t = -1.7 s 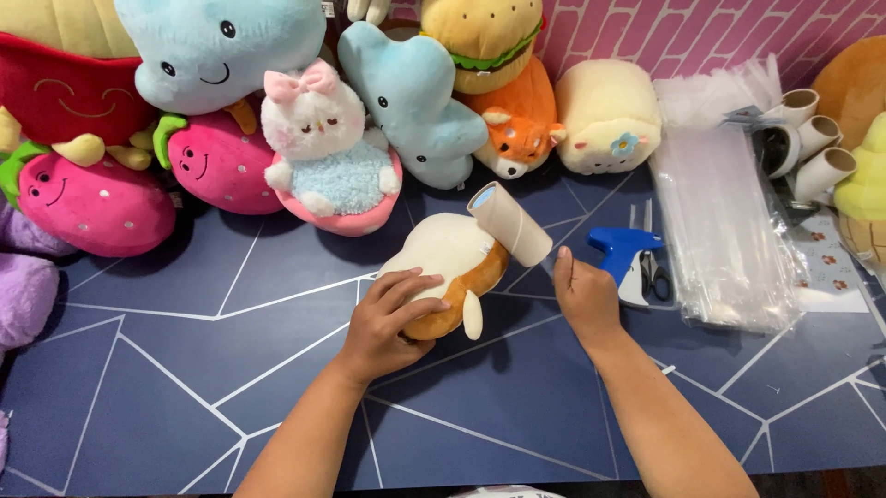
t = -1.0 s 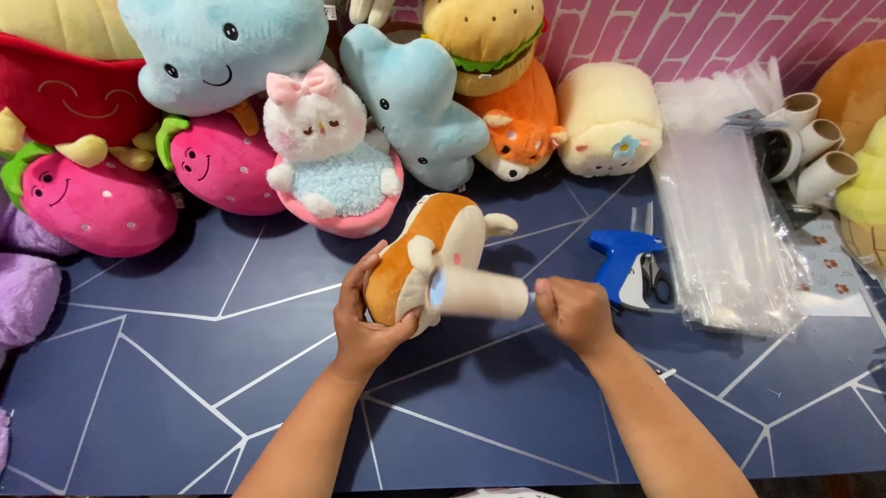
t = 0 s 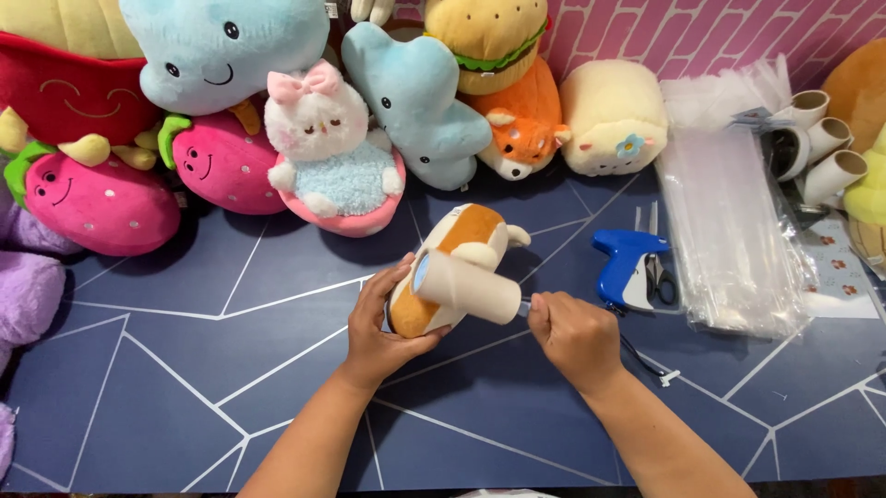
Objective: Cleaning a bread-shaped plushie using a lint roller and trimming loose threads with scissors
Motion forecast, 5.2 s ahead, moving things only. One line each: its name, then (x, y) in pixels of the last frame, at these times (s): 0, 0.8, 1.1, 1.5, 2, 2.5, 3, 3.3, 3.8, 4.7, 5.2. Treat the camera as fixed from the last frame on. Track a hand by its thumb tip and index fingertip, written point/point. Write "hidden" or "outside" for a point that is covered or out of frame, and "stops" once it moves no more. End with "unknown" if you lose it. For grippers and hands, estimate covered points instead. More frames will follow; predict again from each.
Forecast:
lint roller with light blue handle: (487, 295) (496, 282) (467, 330) (515, 252) (513, 251) (484, 300) (471, 327) (491, 276) (505, 258) (519, 247) (507, 268)
left hand: (452, 327)/(407, 269) (458, 340)/(427, 279) (436, 319)/(396, 260) (398, 285)/(372, 241) (398, 290)/(382, 247) (386, 279)/(384, 254) (384, 272)/(380, 261) (383, 269)/(386, 254) (377, 271)/(387, 253) (424, 290)/(392, 256) (436, 308)/(396, 271)
right hand: (534, 296)/(550, 328) (551, 290)/(563, 320) (518, 313)/(532, 328) (556, 264)/(567, 300) (557, 264)/(565, 306) (525, 292)/(542, 322) (514, 302)/(536, 328) (539, 274)/(554, 306) (550, 262)/(563, 297) (561, 257)/(569, 296) (550, 268)/(562, 309)

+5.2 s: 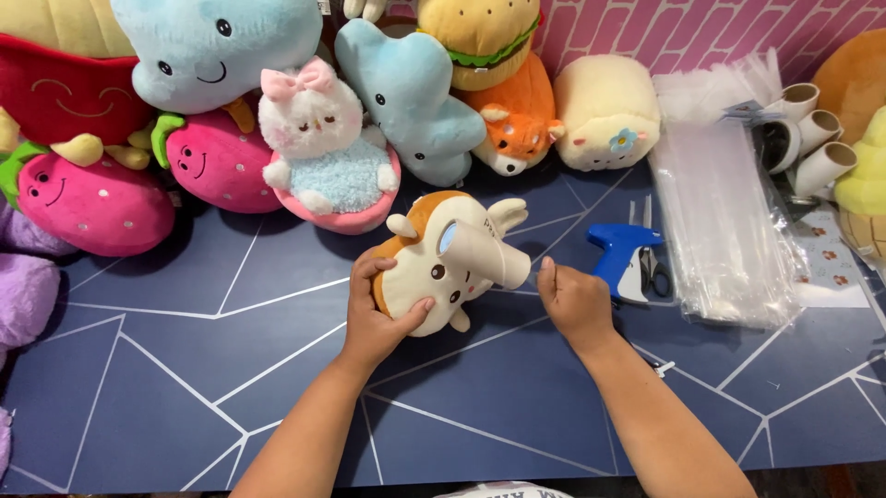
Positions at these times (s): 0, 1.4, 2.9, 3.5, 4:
bread-shaped plushie: (435, 266) (448, 277) (461, 284) (455, 280) (454, 280)
lint roller with light blue handle: (503, 263) (500, 295) (470, 312) (486, 287) (499, 267)
left hand: (432, 303)/(392, 267) (427, 291)/(385, 251) (433, 329)/(415, 255) (404, 302)/(400, 246) (407, 302)/(408, 254)
right hand: (545, 262)/(557, 302) (546, 272)/(569, 305) (519, 293)/(538, 315) (531, 274)/(550, 301) (548, 262)/(568, 292)

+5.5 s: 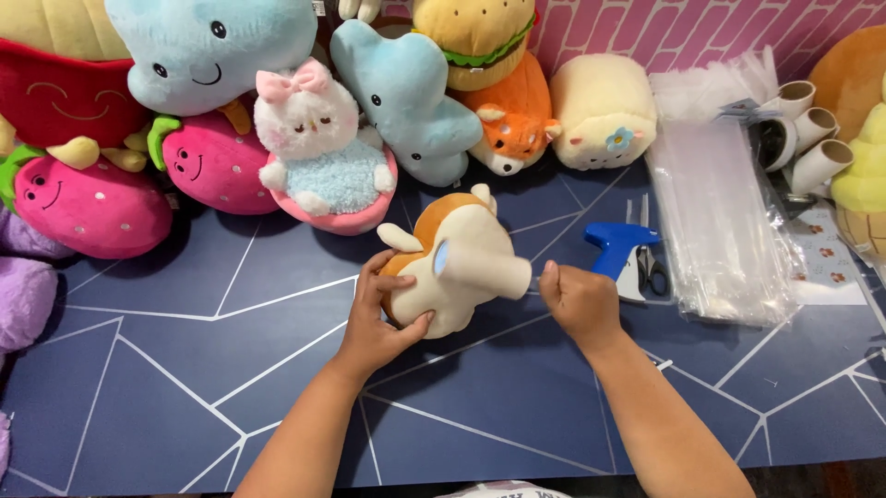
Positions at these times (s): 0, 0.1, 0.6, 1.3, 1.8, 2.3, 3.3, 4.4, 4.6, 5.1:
bread-shaped plushie: (446, 267) (445, 265) (450, 269) (480, 274) (468, 277) (450, 255) (438, 262) (451, 262) (451, 275) (447, 292)
lint roller with light blue handle: (501, 274) (502, 268) (510, 260) (550, 228) (539, 229) (477, 295) (492, 268) (538, 228) (521, 238) (504, 261)
left hand: (432, 315)/(410, 282) (436, 316)/(414, 284) (448, 318)/(449, 296) (465, 335)/(483, 330) (461, 335)/(422, 270) (444, 314)/(394, 245) (395, 267)/(380, 245) (418, 317)/(400, 299) (418, 312)/(418, 323) (422, 295)/(377, 258)
right hand: (550, 264)/(561, 304) (551, 265)/(561, 301) (564, 261)/(569, 302) (605, 242)/(612, 287) (592, 249)/(593, 292) (526, 283)/(539, 311) (543, 264)/(557, 294) (579, 242)/(565, 285) (565, 247)/(571, 289) (555, 260)/(567, 298)

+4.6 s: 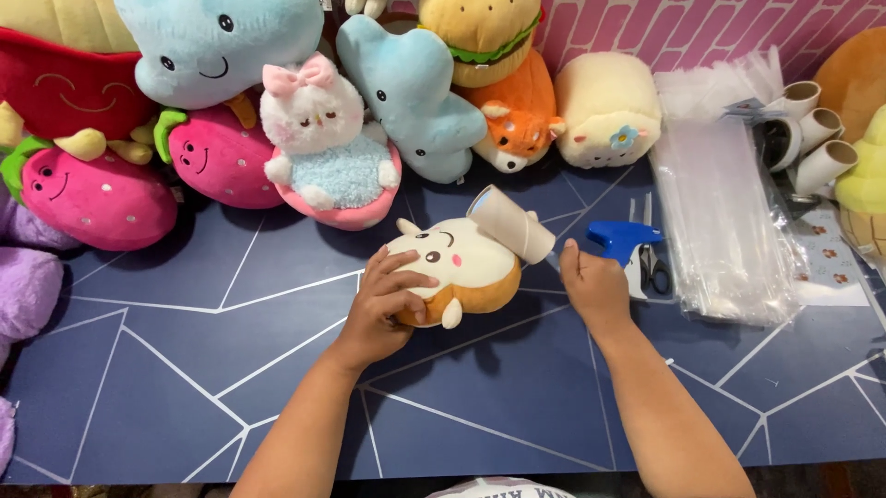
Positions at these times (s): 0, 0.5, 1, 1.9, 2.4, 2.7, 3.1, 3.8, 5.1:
bread-shaped plushie: (454, 271) (450, 288) (441, 272) (456, 277) (439, 268) (437, 261) (436, 265) (440, 268) (464, 289)
lint roller with light blue handle: (525, 235) (507, 259) (487, 274) (508, 241) (484, 266) (464, 316) (501, 249) (504, 251) (542, 220)
left hand: (421, 308)/(421, 318) (425, 291)/(381, 253) (428, 287)/(392, 246) (437, 328)/(414, 253) (384, 283)/(387, 239) (374, 283)/(364, 226) (377, 283)/(381, 232) (380, 280)/(381, 245) (391, 296)/(422, 274)
right hand: (568, 245)/(574, 287) (558, 258)/(570, 296) (535, 272)/(548, 303) (555, 255)/(562, 293) (528, 267)/(542, 298) (505, 290)/(527, 312) (543, 253)/(553, 288) (545, 256)/(554, 295) (557, 261)/(567, 243)

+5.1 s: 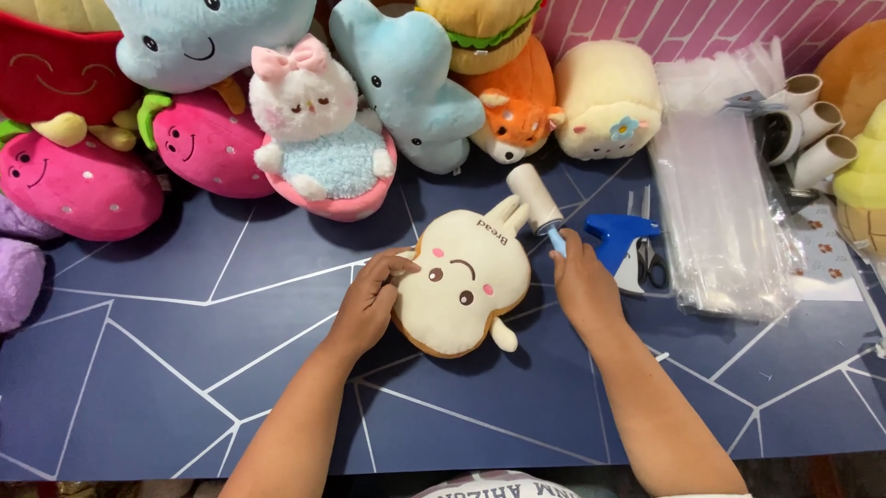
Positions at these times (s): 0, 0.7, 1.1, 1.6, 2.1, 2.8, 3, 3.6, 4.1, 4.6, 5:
bread-shaped plushie: (461, 281) (458, 285) (456, 286) (451, 301) (450, 320) (456, 325) (448, 318) (432, 306) stops
black-handled scissors: (651, 263) (651, 263) (651, 263) (639, 282) (639, 332) (662, 380) (577, 374) (501, 339) stops
left hand: (387, 288)/(418, 266) (443, 309)/(405, 247) (426, 301)/(385, 244) (432, 320)/(400, 264) (409, 305)/(395, 276) (408, 297)/(412, 275) (414, 299)/(417, 273) (414, 300)/(409, 274) (415, 302)/(410, 275) stops
right hand: (555, 253)/(565, 235) (634, 261)/(638, 248) (649, 305)/(647, 288) (630, 305)/(644, 317) (655, 369)/(669, 335) (664, 420)/(660, 367) (604, 400)/(585, 359) (531, 388)/(524, 341) stops

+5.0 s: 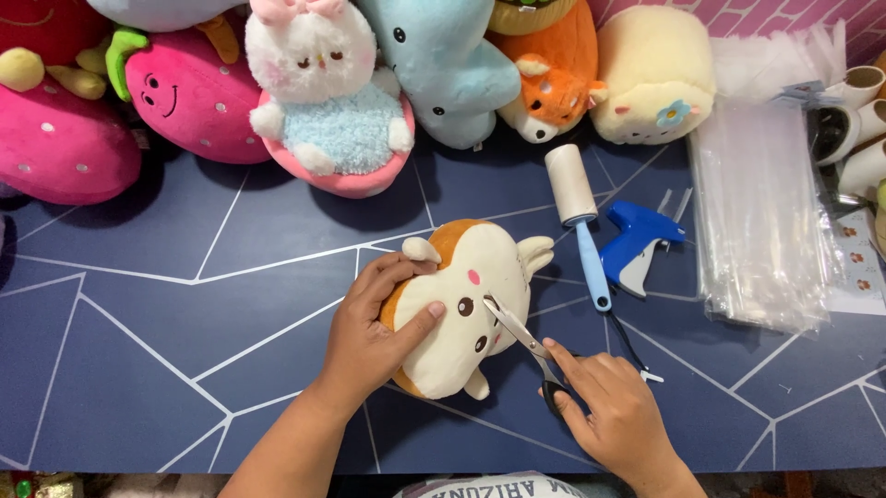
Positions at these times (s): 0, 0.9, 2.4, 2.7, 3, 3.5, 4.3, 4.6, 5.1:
right hand: (553, 389)/(549, 341) (558, 383)/(552, 340) (569, 383)/(559, 343) (572, 380)/(559, 343) (575, 381)/(560, 344) stops

